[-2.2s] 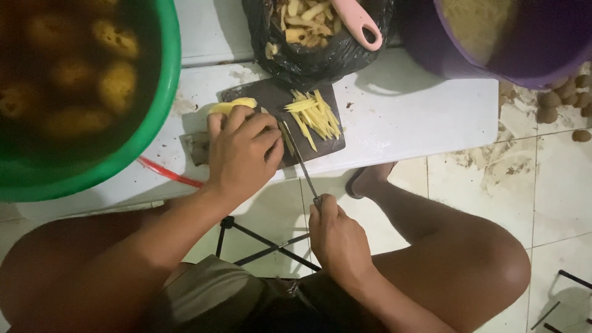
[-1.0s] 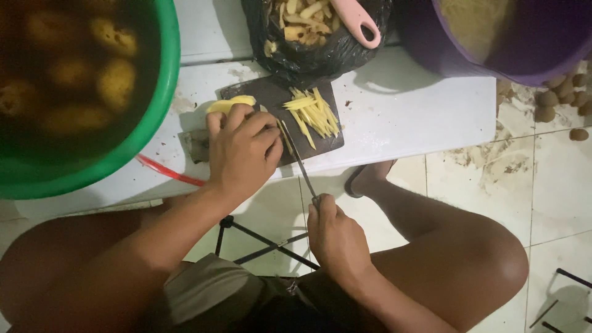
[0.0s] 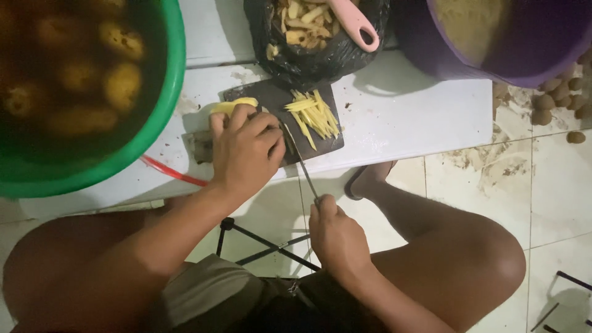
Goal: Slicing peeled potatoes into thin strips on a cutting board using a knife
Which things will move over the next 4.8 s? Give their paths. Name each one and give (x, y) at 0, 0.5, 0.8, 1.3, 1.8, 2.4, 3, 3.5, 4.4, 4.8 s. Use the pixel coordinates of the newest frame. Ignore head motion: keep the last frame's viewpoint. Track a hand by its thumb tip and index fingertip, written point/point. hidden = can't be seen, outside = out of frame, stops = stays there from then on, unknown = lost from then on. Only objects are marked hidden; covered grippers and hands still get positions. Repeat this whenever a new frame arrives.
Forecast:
dark-bladed kitchen knife: (303, 166) (310, 167) (303, 167) (301, 166) (300, 167) (305, 169) (315, 160) (319, 160) (327, 162) (343, 156)
stack of flat potato slices: (235, 105) (235, 105) (235, 105) (235, 105) (235, 105) (235, 105) (242, 112) hidden hidden (257, 130)
narrow piece of potato: (287, 139) (287, 139) (287, 139) (287, 139) (287, 139) (287, 139) (298, 127) (301, 127) (310, 130) hidden
left hand: (276, 130)/(276, 142) (278, 130)/(279, 140) (276, 130)/(277, 141) (275, 131)/(277, 141) (272, 138)/(272, 144) (276, 135)/(275, 142) (264, 137)/(269, 120) (295, 174)/(296, 139) (296, 156)/(304, 105) (274, 131)/(280, 94)
right hand: (329, 225)/(323, 223) (320, 211)/(326, 212) (314, 210)/(321, 215) (312, 209)/(321, 214) (324, 219)/(318, 224) (313, 210)/(324, 214) (325, 197)/(336, 185) (328, 196)/(338, 183) (341, 201)/(342, 193) (360, 188)/(342, 188)

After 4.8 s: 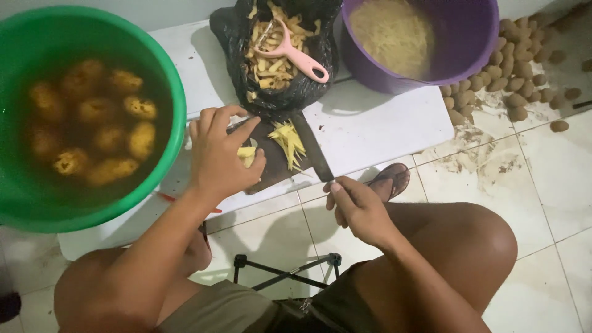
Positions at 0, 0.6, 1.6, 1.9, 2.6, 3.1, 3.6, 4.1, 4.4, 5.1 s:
dark-bladed kitchen knife: (320, 165) (317, 187) (337, 185) (345, 184) (354, 169) (351, 163) (360, 157) (376, 156) (385, 153) (472, 99)
dark cutting board: (267, 153) (267, 155) (267, 154) (267, 154) (267, 154) (267, 154) (269, 155) (273, 162) (278, 174) (352, 62)
pile of thin potato strips: (288, 142) (291, 141) (291, 142) (291, 141) (298, 139) (290, 141) (295, 140) (297, 146) (302, 157) (389, 40)
stack of flat potato slices: (245, 153) (241, 156) hidden hidden (225, 150) (225, 150) (233, 154) (238, 168) (239, 180) (315, 51)
long yellow potato slice: hidden (251, 172) hidden hidden hidden (245, 170) (250, 171) (256, 182) (256, 195) (331, 85)
left hand: (259, 152)/(259, 123) (250, 151)/(251, 137) (257, 164)/(259, 152) (260, 162)/(261, 149) (285, 152)/(286, 151) (229, 195)/(219, 133) (232, 192)/(206, 132) (236, 204)/(216, 152) (233, 218)/(219, 159) (297, 111)/(312, 25)
right hand: (339, 187)/(326, 193) (344, 212)/(339, 198) (358, 206)/(361, 194) (361, 204)/(359, 194) (372, 191)/(375, 181) (373, 189)/(374, 179) (380, 184)/(380, 171) (396, 185)/(394, 170) (408, 181)/(405, 164) (494, 149)/(490, 125)

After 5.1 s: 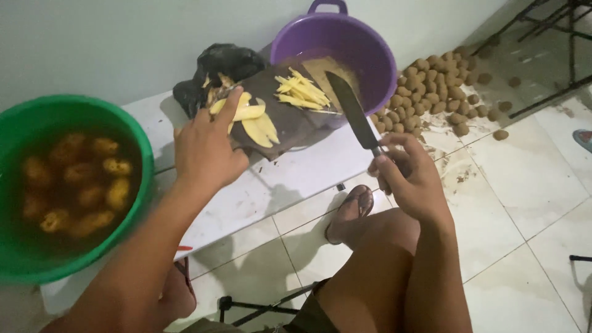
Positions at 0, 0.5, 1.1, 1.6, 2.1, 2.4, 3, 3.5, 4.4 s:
dark-bladed kitchen knife: (361, 127) (340, 94) (376, 69) (368, 93) (277, 183) (272, 186) (270, 185) (281, 178) (283, 188)
dark cutting board: (275, 111) (291, 86) (285, 93) (240, 165) (232, 203) (226, 215) (230, 196) stops
pile of thin potato strips: (302, 92) (326, 69) (341, 80) hidden hidden hidden hidden hidden hidden
stack of flat potato slices: (238, 108) (264, 74) (249, 82) (193, 169) (195, 209) (192, 219) (197, 198) (193, 198) (188, 197)
long yellow potato slice: (261, 130) (281, 98) (269, 105) (215, 190) (215, 225) (209, 236) (211, 215) (204, 215) (242, 197)
left hand: (238, 152)/(239, 90) (258, 115)/(264, 59) (240, 123)/(248, 68) (192, 216)/(187, 146) (193, 248)/(195, 194) (188, 255)/(191, 205) (186, 235)/(187, 185) (186, 221)/(187, 193) (240, 194)/(247, 192)
right hand: (383, 161)/(379, 144) (365, 115)/(361, 106) (386, 93)/(386, 79) (379, 129)/(379, 112) (303, 205)/(299, 186) (300, 204)/(294, 184) (292, 204)/(289, 185) (304, 201)/(302, 180) (301, 210)/(299, 194)

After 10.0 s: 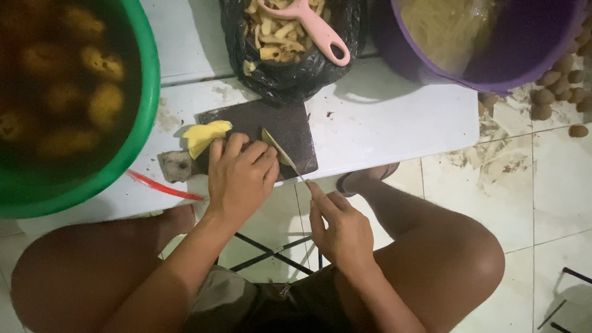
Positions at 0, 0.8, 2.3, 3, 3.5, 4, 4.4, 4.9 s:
left hand: (276, 154)/(273, 151) (274, 155)/(274, 151) (272, 154)/(271, 153) (261, 147)/(268, 157) (272, 155)/(269, 153) stops

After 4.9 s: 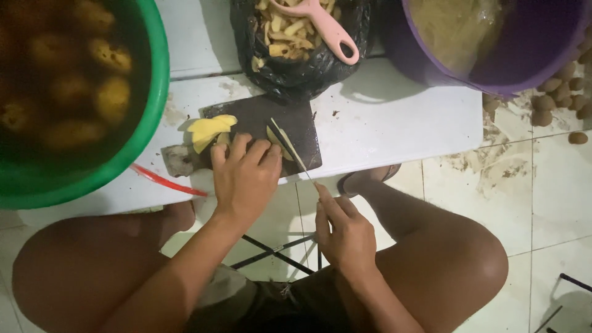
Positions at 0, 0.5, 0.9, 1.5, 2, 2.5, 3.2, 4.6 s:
left hand: (275, 152)/(277, 150) (263, 147)/(270, 160) (274, 155)/(275, 153) (278, 153)/(274, 151) (266, 149)/(272, 157) (274, 155)/(274, 152) (269, 150)/(273, 153) (265, 148)/(265, 150)

